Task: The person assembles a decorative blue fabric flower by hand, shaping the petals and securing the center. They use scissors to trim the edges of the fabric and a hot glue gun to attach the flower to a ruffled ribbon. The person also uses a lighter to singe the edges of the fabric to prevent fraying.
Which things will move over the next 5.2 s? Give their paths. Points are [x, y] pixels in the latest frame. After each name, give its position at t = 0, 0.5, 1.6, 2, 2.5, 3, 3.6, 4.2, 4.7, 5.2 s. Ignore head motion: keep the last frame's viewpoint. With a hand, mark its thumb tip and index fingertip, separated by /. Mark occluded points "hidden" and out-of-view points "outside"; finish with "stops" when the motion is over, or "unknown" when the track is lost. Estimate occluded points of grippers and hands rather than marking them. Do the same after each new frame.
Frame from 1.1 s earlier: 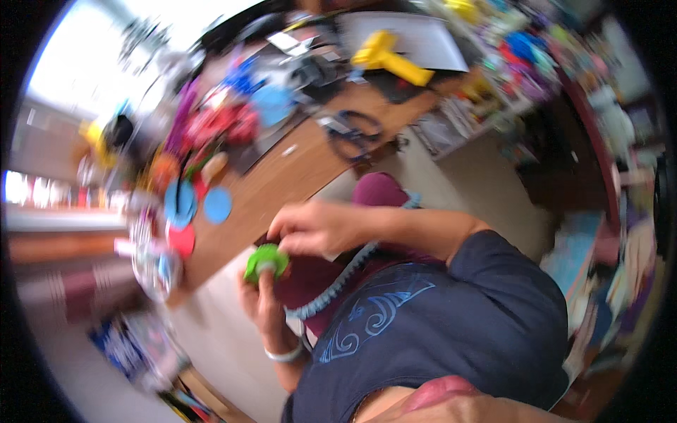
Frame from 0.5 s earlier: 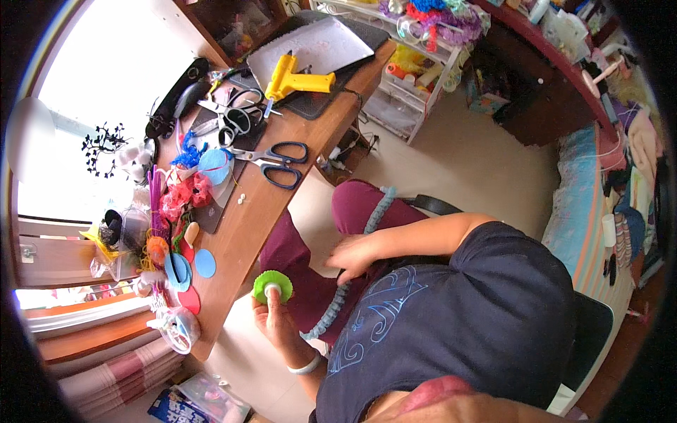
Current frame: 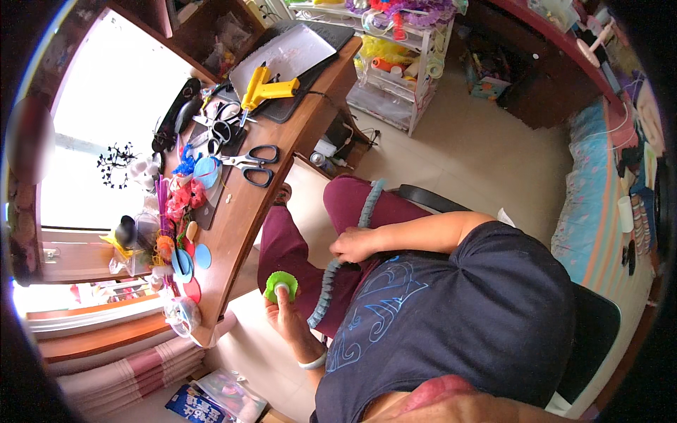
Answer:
green scalloped disc: [280, 287] [355, 275] hidden hidden hidden hidden hidden hidden hidden hidden
light blue ruffled ribbon: [335, 266] [378, 219] [352, 232] [345, 226] [308, 177] [238, 207] [242, 160] [174, 173] [216, 207] [216, 207]
left hand: [280, 288]/[275, 281] [352, 279]/[350, 266] [339, 242]/[342, 239] [308, 253]/[309, 241] [270, 294]/[259, 277] [237, 286]/[240, 275] [266, 347]/[265, 344] [125, 340]/[118, 332] [199, 351]/[199, 346] [276, 340]/[280, 333]
right hand: [341, 262]/[342, 256] [341, 258]/[339, 253] [340, 29]/[336, 26] [346, 248]/[337, 246] [224, 125]/[226, 136] [181, 216]/[175, 216] [111, 88]/[110, 97] [63, 154]/[67, 156] [172, 266]/[173, 256] [205, 299]/[213, 292]

